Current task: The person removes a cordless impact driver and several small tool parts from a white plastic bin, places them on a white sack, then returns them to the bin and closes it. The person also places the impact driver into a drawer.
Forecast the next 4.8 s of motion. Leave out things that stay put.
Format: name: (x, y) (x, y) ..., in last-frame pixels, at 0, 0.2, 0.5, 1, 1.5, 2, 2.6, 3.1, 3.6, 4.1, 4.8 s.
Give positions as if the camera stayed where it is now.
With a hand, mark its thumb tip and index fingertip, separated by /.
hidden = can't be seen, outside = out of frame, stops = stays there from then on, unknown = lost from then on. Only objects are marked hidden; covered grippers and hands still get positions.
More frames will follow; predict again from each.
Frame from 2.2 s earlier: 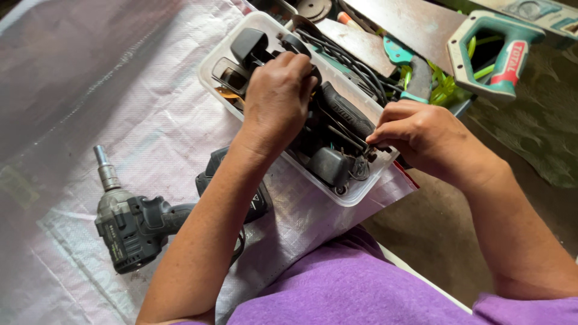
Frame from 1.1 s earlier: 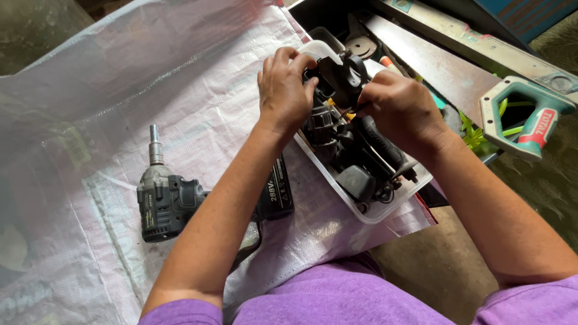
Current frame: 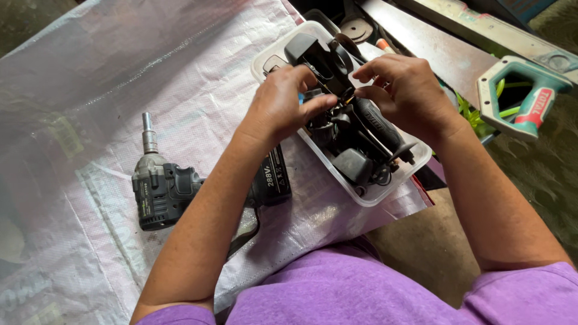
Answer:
black cylindrical tool attachment with knob: (320, 117) (324, 119) (330, 122) (331, 123) (331, 120) (331, 126) (325, 125) (323, 120) (328, 122) (330, 119) (334, 113)
black power adapter: (352, 166) (352, 166) (352, 166) (357, 171) (368, 165) (363, 172) (356, 178) (356, 178) (361, 172) (375, 155) (369, 162)
left hand: (334, 105)/(310, 93) (324, 98)/(308, 96) (320, 93)/(305, 97) (319, 98)/(305, 103) (321, 104)/(306, 107) (331, 123)/(305, 114) (329, 123)/(307, 111) (330, 123)/(307, 110) (331, 123)/(312, 99) (331, 112)/(312, 95) (335, 106)/(317, 85)
right hand: (357, 96)/(353, 82) (362, 103)/(360, 92) (361, 139)/(355, 125) (358, 191)/(350, 160) (360, 181)/(355, 150) (354, 190)/(350, 165) (351, 158)/(349, 135) (337, 153)/(337, 129) (361, 192)/(360, 159) (390, 159)/(392, 142) (378, 172)/(387, 164)

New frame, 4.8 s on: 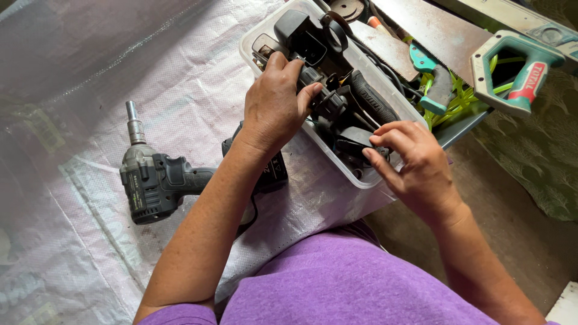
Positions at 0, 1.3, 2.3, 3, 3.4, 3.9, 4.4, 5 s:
black cylindrical tool attachment with knob: (321, 93) (357, 109) (328, 117) (262, 92) (267, 94) (252, 78) (247, 75) (247, 80)
black power adapter: (358, 144) (358, 149) (337, 165) stops
black plastic guard with ring clamp: (310, 39) (310, 39) (310, 39) (310, 39) (310, 39) (306, 27) (299, 51) (300, 48)
left hand: (322, 86)/(302, 64) (355, 110)/(325, 94) (309, 111)/(314, 107) (242, 51)/(249, 48) (277, 72)/(262, 63) (284, 91)/(252, 60) (287, 91)/(254, 58) (286, 91)/(259, 57)
right hand: (367, 155)/(375, 146) (358, 166)/(374, 154) (362, 140)/(360, 120) (283, 90)/(286, 75) (282, 59)/(281, 62) (253, 27)/(261, 30) (262, 32)/(266, 19) (269, 10)/(271, 12)

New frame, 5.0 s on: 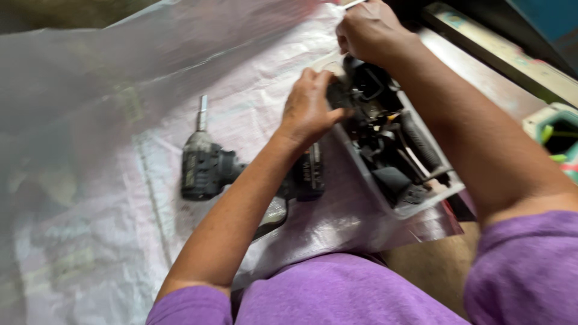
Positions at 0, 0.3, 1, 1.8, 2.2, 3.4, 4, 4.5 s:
cordless impact driver: (235, 169) (235, 169) (235, 169) (253, 174) (260, 164) (406, 118) (452, 125) (530, 109)
black plastic guard with ring clamp: (368, 79) (369, 84) (386, 67) stops
left hand: (352, 114)/(335, 81) (353, 118)/(334, 85) (269, 115)/(250, 91) (220, 168)/(208, 169) (223, 170)/(210, 163) (346, 91)/(326, 48) (410, 82)/(402, 57) (468, 72)/(451, 46)
right hand: (347, 44)/(348, 46) (350, 48)/(356, 46) (321, 143)/(319, 101) (255, 194)/(260, 166) (254, 182)/(259, 163) (368, 156)/(397, 113) (404, 150)/(439, 131) (456, 140)/(496, 115)

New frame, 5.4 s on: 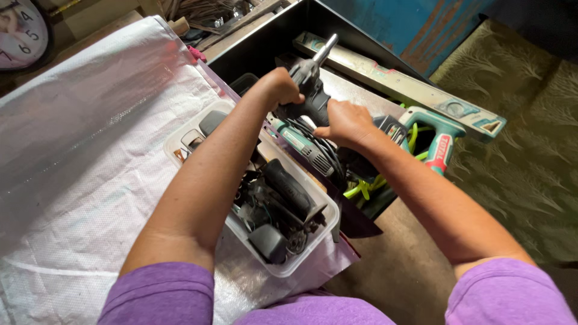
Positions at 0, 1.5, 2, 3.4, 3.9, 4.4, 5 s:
cordless impact driver: (323, 110) (328, 113) (338, 84) (320, 93) (320, 92) (312, 98) (312, 98)
left hand: (304, 99)/(287, 102) (302, 132)/(295, 133) (272, 127)/(281, 129) (288, 163)/(282, 155) (308, 154)/(300, 153) (310, 129)/(290, 100) (295, 140)/(244, 92)
right hand: (315, 136)/(335, 117) (323, 129)/(335, 120) (323, 103)/(341, 94) (309, 111)/(320, 97) (303, 109)/(313, 90) (309, 98)/(314, 70) (284, 122)/(286, 86)

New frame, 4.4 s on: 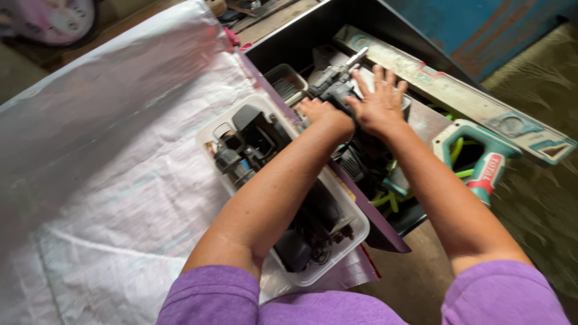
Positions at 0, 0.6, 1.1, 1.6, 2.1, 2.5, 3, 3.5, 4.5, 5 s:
left hand: (341, 132)/(324, 100) (330, 149)/(283, 93) (293, 191)/(226, 128) (235, 231)/(162, 175) (157, 287)/(70, 248) (128, 313)/(36, 280) (128, 305)/(37, 273) (128, 309)/(35, 273) (128, 313)/(42, 269) (122, 320)/(30, 272)
right hand: (345, 99)/(354, 70) (319, 127)/(326, 89) (278, 162)/(280, 115) (212, 202)/(201, 148) (132, 269)/(112, 209) (100, 299)/(76, 242) (107, 286)/(97, 231) (121, 278)/(113, 224) (123, 273)/(118, 217) (107, 221)/(100, 200)

